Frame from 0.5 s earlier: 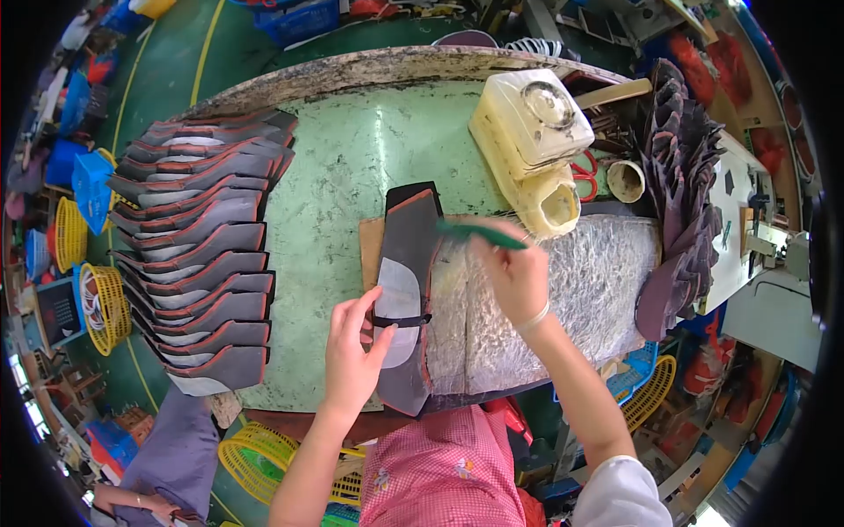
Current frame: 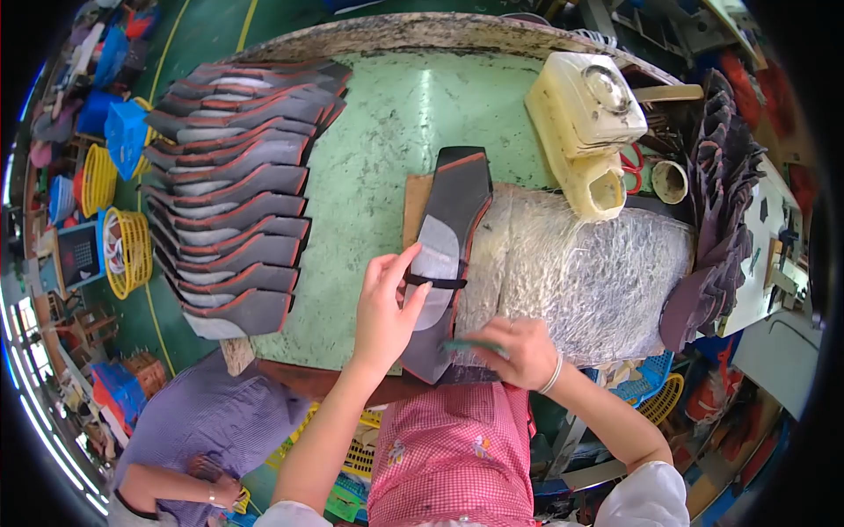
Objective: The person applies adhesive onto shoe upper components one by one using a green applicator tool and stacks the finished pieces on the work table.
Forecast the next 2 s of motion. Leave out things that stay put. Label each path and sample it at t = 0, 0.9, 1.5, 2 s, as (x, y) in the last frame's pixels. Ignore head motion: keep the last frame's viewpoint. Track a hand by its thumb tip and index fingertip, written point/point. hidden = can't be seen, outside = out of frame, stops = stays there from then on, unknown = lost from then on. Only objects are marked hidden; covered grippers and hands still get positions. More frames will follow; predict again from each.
grey shoe upper with black strap: (446, 263) (439, 274) (384, 333) (227, 416)
green glue applicator brush: (477, 347) (449, 341) (549, 313) (601, 289)
left hand: (424, 291)/(417, 247) (365, 257)/(390, 252) (353, 351)/(367, 322) (204, 419)/(205, 400)
right hand: (486, 337)/(472, 321) (466, 340)/(435, 327) (545, 321)/(543, 313) (611, 298)/(606, 322)

